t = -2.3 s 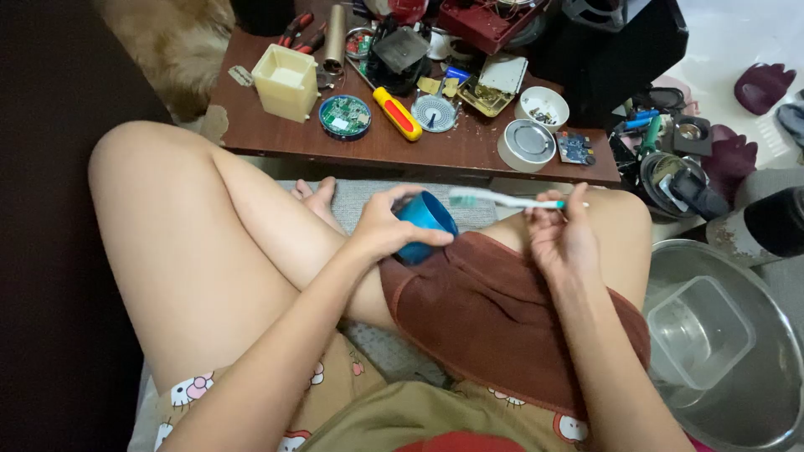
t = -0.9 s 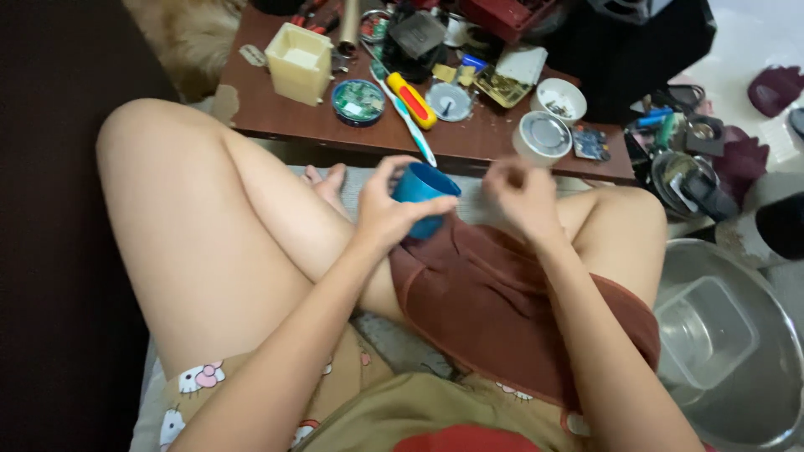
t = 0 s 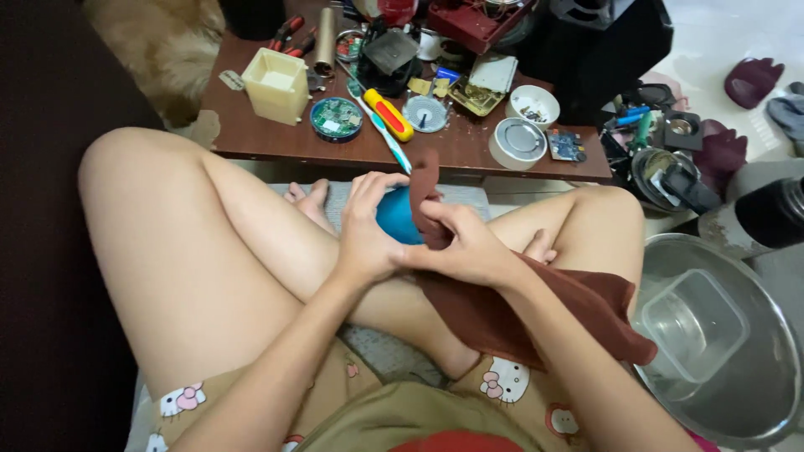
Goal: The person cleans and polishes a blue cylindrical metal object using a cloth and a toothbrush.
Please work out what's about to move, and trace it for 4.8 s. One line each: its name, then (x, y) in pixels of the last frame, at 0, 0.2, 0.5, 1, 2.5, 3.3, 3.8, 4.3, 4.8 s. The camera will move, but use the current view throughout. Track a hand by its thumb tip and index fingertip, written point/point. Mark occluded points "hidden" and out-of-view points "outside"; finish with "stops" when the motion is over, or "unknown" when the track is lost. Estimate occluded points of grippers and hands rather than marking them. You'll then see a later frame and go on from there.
blue metal cylinder: (401, 216) (401, 231) (421, 249) (491, 140) (396, 230) (379, 218) hidden hidden hidden
brown cloth: (521, 305) (519, 312) (521, 317) (499, 269) (407, 274) (409, 244) (386, 249) (401, 261) (419, 260)
left hand: (425, 234)/(406, 183) (422, 261)/(417, 200) (412, 231)/(427, 192) (441, 259)/(441, 249) (374, 171)/(408, 184) (341, 167)/(375, 176) (342, 199)/(367, 193) (325, 186)/(351, 173) (398, 194)/(394, 191)
right hand: (401, 251)/(421, 236) (400, 301)/(414, 264) (428, 288)/(421, 267) (505, 141)/(496, 121) (434, 259)/(430, 246) (485, 146)/(481, 153) (363, 252)/(376, 194) (404, 218)/(417, 203) (453, 230)/(441, 194)

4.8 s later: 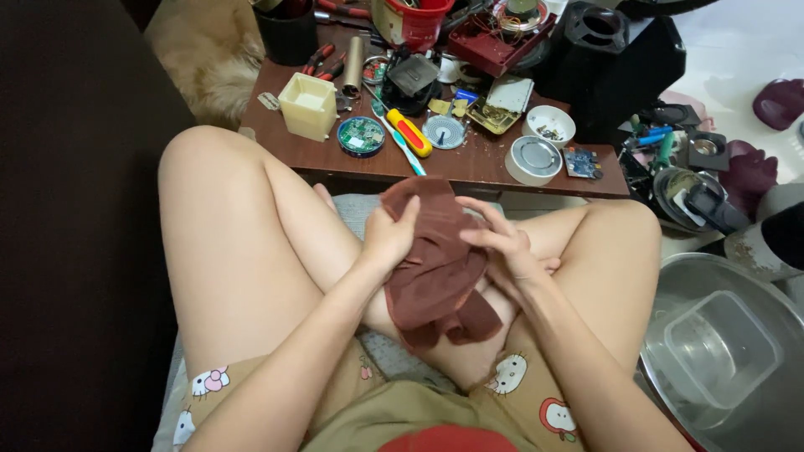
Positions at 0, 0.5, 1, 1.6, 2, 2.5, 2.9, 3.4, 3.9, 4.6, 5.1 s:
blue metal cylinder: hidden hidden hidden hidden hidden hidden (460, 233) (431, 265) (460, 238) (432, 237) (419, 246)
brown cloth: (433, 261) (432, 272) (430, 272) (445, 267) (454, 266) (455, 275) (449, 264) (428, 275) (441, 267) (479, 246) (414, 252)
left hand: (416, 201)/(413, 199) (453, 226)/(447, 217) (438, 231)/(441, 216) (457, 226)/(451, 231) (457, 227)/(446, 225) (462, 218)/(449, 232) (452, 255)/(457, 226) (425, 208)/(428, 236) (445, 250)/(446, 240) (406, 190)/(413, 208) (376, 203)/(400, 197)
right hand: (466, 233)/(456, 201) (453, 263)/(450, 232) (453, 267)/(455, 235) (467, 246)/(459, 225) (475, 240)/(476, 227) (474, 251)/(464, 226) (467, 230)/(472, 225) (443, 256)/(444, 222) (471, 251)/(481, 226) (496, 212)/(487, 199) (406, 207)/(410, 227)

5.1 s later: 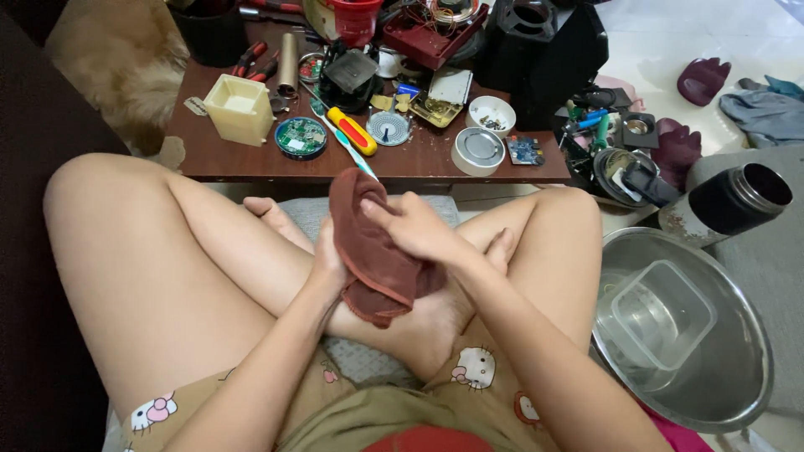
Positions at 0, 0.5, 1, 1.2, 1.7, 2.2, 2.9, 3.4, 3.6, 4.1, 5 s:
blue metal cylinder: (384, 243) (371, 254) (377, 244) (379, 240) (385, 230) (415, 232) (408, 222) (415, 223) (412, 217) (412, 217) (417, 224)
brown cloth: (379, 249) (400, 243) (391, 263) (389, 259) (402, 243) (413, 251) (414, 249) (419, 249) (415, 245) (412, 242) (409, 252)
left hand: (338, 201)/(363, 193) (350, 188)/(379, 192) (370, 187)/(400, 195) (371, 181)/(395, 193) (386, 169)/(412, 192) (418, 193)/(413, 212) (392, 184)/(399, 200) (407, 191)/(411, 200) (392, 185)/(403, 200) (361, 182)/(390, 193) (403, 198)/(413, 214)
right hand: (367, 203)/(374, 224) (437, 168)/(430, 197) (392, 201)/(409, 234) (384, 199)/(379, 226) (429, 185)/(406, 190) (439, 193)/(409, 195) (446, 198)/(426, 196) (440, 199)/(417, 200) (436, 202)/(415, 205) (440, 202)/(419, 210) (441, 201)/(412, 207)

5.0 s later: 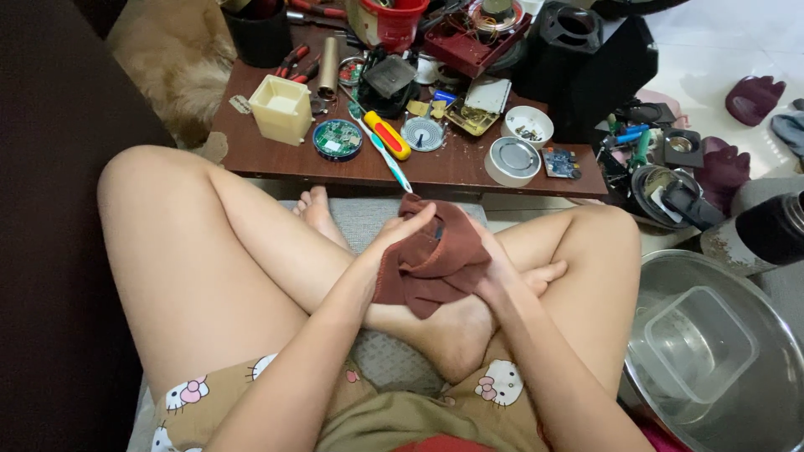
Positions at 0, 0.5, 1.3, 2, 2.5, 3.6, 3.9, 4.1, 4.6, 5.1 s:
blue metal cylinder: (438, 231) (443, 217) (417, 201) hidden hidden hidden hidden hidden hidden hidden
brown cloth: (430, 259) (430, 246) (424, 240) (458, 236) (397, 251) (421, 239) (421, 240) (416, 251) (416, 243) (418, 244)
left hand: (426, 204)/(435, 220) (409, 189)/(431, 208) (390, 184)/(445, 210) (420, 194)/(422, 203) (414, 226)/(418, 201) (389, 184)/(406, 192) (394, 181)/(412, 190) (402, 189)/(416, 200) (395, 186)/(409, 198) (371, 179)/(429, 198)
right hand: (464, 209)/(434, 213) (459, 201)/(439, 199) (493, 175)/(482, 203) (586, 167)/(539, 159) (421, 209)/(414, 208) (450, 203)/(447, 184) (428, 205)/(420, 211) (416, 213)/(419, 213) (427, 197)/(414, 194) (461, 190)/(468, 211)

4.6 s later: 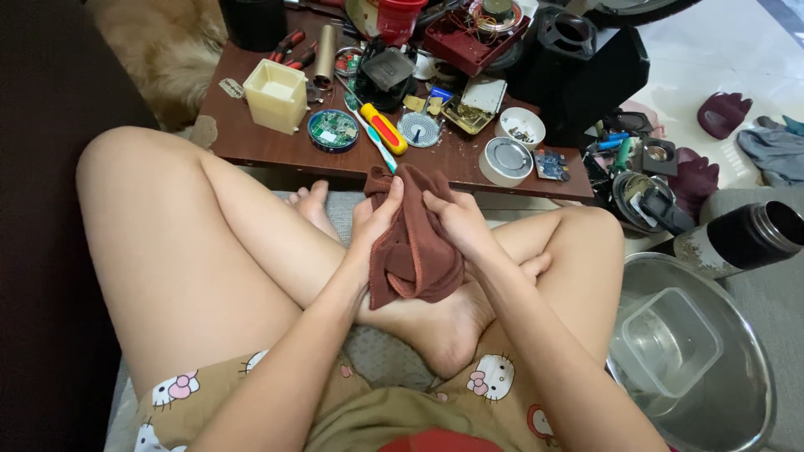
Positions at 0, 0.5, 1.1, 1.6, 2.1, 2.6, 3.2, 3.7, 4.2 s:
brown cloth: (413, 239) (416, 239) (411, 259) (408, 246) (418, 241) (425, 238) (429, 241) (429, 242) (446, 240)
left hand: (396, 180)/(408, 193) (374, 171)/(430, 194) (406, 189)/(419, 210) (389, 170)/(431, 200) (404, 183)/(410, 195) (391, 191)/(407, 193) (412, 207)/(423, 208) (405, 201)/(414, 207) (419, 227)/(428, 209)
right hand: (426, 193)/(411, 189) (460, 188)/(465, 208) (417, 208)/(421, 246) (430, 183)/(421, 198) (423, 209)/(407, 205) (455, 210)/(427, 200) (444, 219)/(420, 208) (442, 213)/(423, 198) (448, 205)/(427, 194)

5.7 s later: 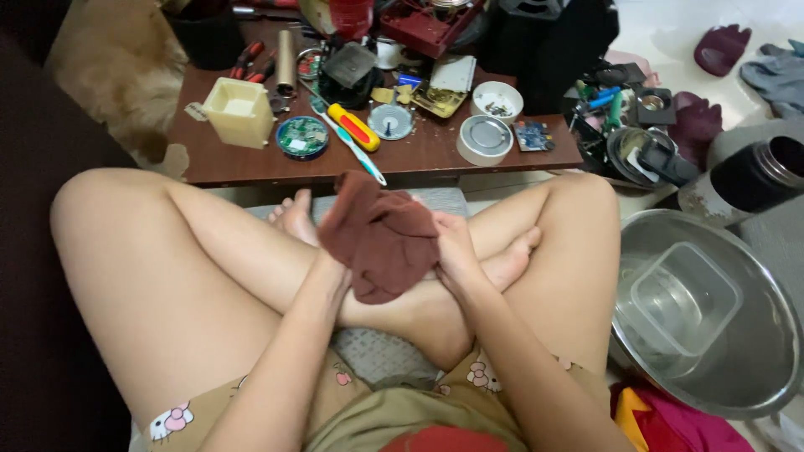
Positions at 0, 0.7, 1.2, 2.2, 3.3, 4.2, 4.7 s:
brown cloth: (381, 237) (372, 244) (375, 257) (338, 268) (371, 258) (378, 252) (382, 251)
left hand: (374, 203)/(388, 202) (350, 234)/(367, 223) (314, 229)/(327, 208) (356, 230)/(374, 226) (204, 284)/(256, 238) (135, 262)/(135, 236) (163, 250)/(166, 235)
right hand: (424, 210)/(408, 212) (421, 221)/(400, 232) (433, 203)/(410, 207) (333, 238)/(384, 196) (390, 222)/(391, 224) (402, 212)/(400, 221) (407, 214)/(404, 226)

